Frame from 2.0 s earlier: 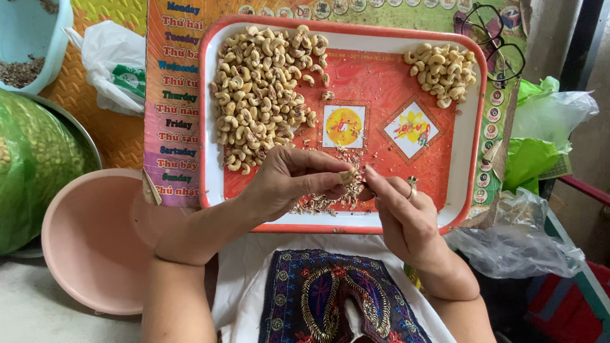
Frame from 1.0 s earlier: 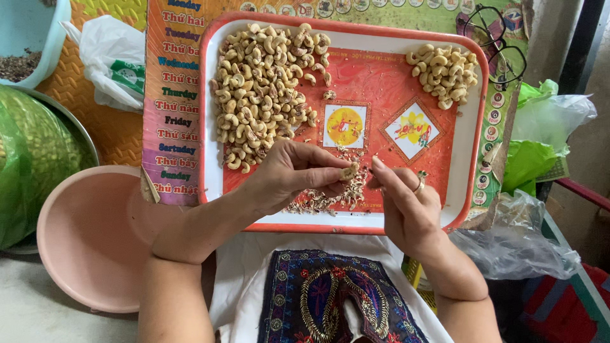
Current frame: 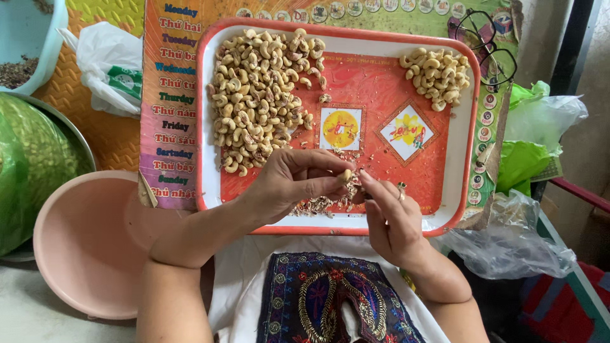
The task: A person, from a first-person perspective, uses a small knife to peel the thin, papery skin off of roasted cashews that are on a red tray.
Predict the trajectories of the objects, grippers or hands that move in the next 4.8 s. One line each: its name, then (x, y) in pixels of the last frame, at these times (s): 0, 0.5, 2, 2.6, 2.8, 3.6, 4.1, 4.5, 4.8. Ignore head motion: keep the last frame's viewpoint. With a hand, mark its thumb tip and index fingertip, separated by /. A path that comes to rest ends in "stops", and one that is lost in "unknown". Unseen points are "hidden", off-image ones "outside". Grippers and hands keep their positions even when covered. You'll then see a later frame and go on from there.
small knife: (361, 187) hidden (352, 184) (356, 190) (358, 192) hidden hidden (362, 202) (366, 203)
cashew nut: (348, 176) (344, 176) (345, 181) (346, 181) (347, 182) (348, 184) (347, 188) stops
left hand: (337, 184)/(348, 168) (341, 188)/(346, 164) (337, 196)/(342, 171) (339, 197)/(341, 176) (339, 199)/(342, 175) (340, 202)/(346, 179) (343, 201)/(348, 178) stops
right hand: (371, 199)/(361, 172) (370, 195)/(348, 175) (371, 196)/(356, 177) (371, 194)/(353, 174) (365, 198)/(352, 173) (369, 198)/(350, 181) (371, 202)/(353, 185) (370, 209)/(354, 188) (375, 215)/(359, 192)

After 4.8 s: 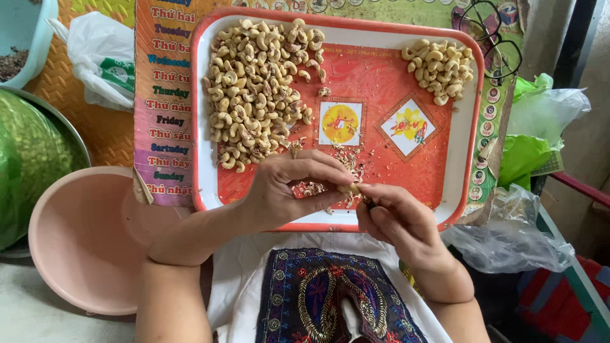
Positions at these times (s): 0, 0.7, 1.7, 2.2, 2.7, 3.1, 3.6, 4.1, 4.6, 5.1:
small knife: (367, 200) (365, 200) (378, 178) (358, 189) (359, 191) (350, 185) (352, 187) (361, 187) (370, 187) (370, 186)
cashew nut: (349, 189) (348, 186) (344, 171) (343, 170) (346, 178) (342, 177) stops
left hand: (346, 198)/(351, 177) (347, 198)/(346, 174) (341, 187)/(337, 157) (337, 177)/(342, 158) (341, 188)/(346, 163) (337, 192)/(340, 166) (338, 194)/(341, 167) (338, 196)/(339, 170) (336, 186)/(340, 162) (335, 189)/(339, 168)
right hand: (376, 212)/(360, 189) (371, 209)/(362, 180) (384, 189)/(376, 159) (367, 199)/(352, 171) (367, 196)/(355, 168) (367, 193)/(348, 174) (363, 193)/(347, 169) (373, 192)/(348, 171) (379, 196)/(370, 162) (379, 197)/(376, 161)

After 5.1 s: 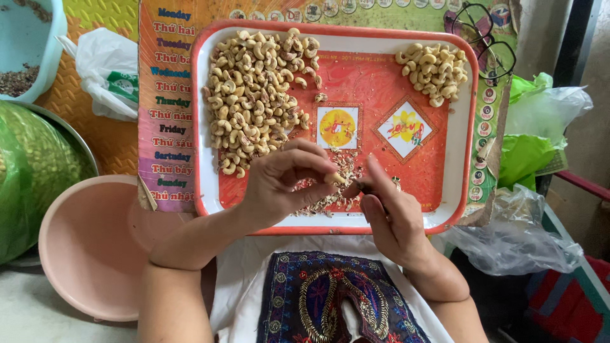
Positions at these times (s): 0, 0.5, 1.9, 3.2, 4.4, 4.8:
small knife: (364, 187) hidden (370, 173) (336, 214) (328, 208) (331, 210)
left hand: (330, 191)/(333, 169) (321, 192)/(324, 188) (308, 135)/(314, 132) (315, 211)/(325, 186) (311, 214)/(311, 184) (320, 209)/(323, 188)
right hand: (374, 197)/(369, 162) (385, 153)/(382, 166) (380, 183)/(367, 148) (350, 223)/(340, 201) (339, 212)/(327, 197) (338, 217)/(332, 195)

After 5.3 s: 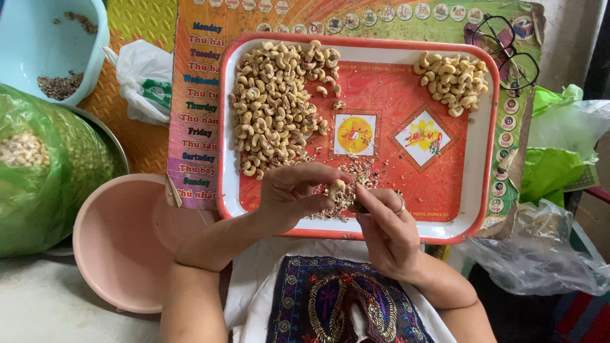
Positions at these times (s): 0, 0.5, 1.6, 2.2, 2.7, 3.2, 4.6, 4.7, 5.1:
small knife: (355, 204) (346, 202) (350, 200) (344, 212) hidden hidden (349, 212) (348, 211) hidden
cashew nut: (336, 188) (339, 188) (336, 189) (333, 196) (331, 197) (331, 199) (338, 194) stops
left hand: (332, 204)/(337, 176) (337, 203)/(339, 177) (342, 205)/(339, 175) (334, 212)/(321, 188) (338, 212)/(321, 190) (336, 211)/(324, 190) (337, 201)/(335, 184) stops
right hand: (365, 213)/(358, 190) (357, 209)/(348, 187) (365, 213)/(354, 193) (356, 224)/(346, 199) (359, 218)/(347, 201) (359, 219)/(349, 202) (356, 222)/(353, 196) (355, 222)/(354, 195) (356, 215)/(349, 196)

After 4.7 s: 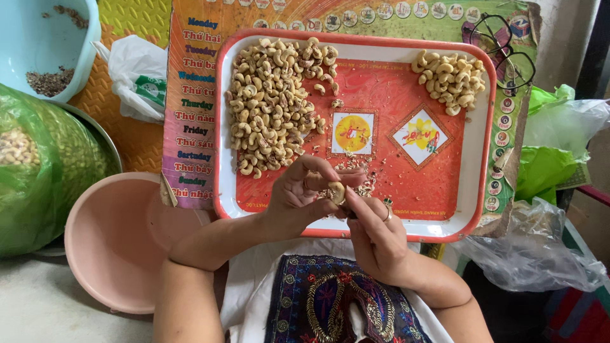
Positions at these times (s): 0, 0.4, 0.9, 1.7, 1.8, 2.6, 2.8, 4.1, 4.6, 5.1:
small knife: (347, 211) hidden hidden (364, 200) (361, 202) (356, 202) hidden hidden (360, 202) (358, 201)
cashew nut: (336, 192) (338, 191) (339, 189) (337, 185) (339, 185) (351, 192) stops
left hand: (333, 205)/(330, 184) (337, 198)/(333, 184) (345, 202)/(341, 176) (340, 194)/(341, 169) (341, 195)/(346, 172) (345, 207)/(351, 179) (347, 207)/(354, 180) (349, 208)/(353, 178) (347, 205)/(352, 176) (349, 209)/(351, 183)
right hand: (355, 221)/(353, 194) (355, 214)/(349, 195) (356, 208)/(348, 191) (374, 210)/(364, 185) (365, 209)/(356, 182) (374, 211)/(357, 193) (379, 209)/(356, 191) (379, 209)/(355, 189) (373, 211)/(361, 188) (378, 208)/(358, 190)

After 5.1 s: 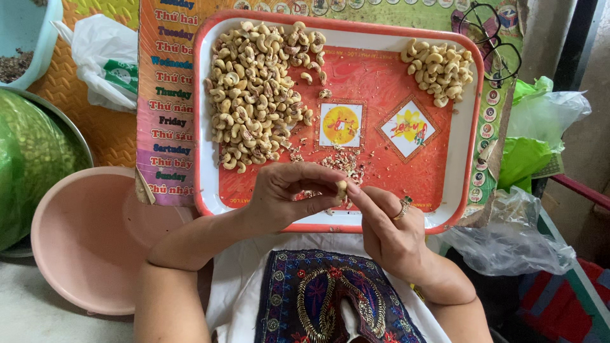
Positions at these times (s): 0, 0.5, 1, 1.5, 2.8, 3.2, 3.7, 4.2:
right hand: (369, 204)/(349, 187) (369, 208)/(349, 190) (381, 209)/(348, 189) (368, 204)/(343, 184) (365, 204)/(347, 186) (365, 209)/(364, 179) (360, 205)/(347, 185) (356, 200)/(343, 182)

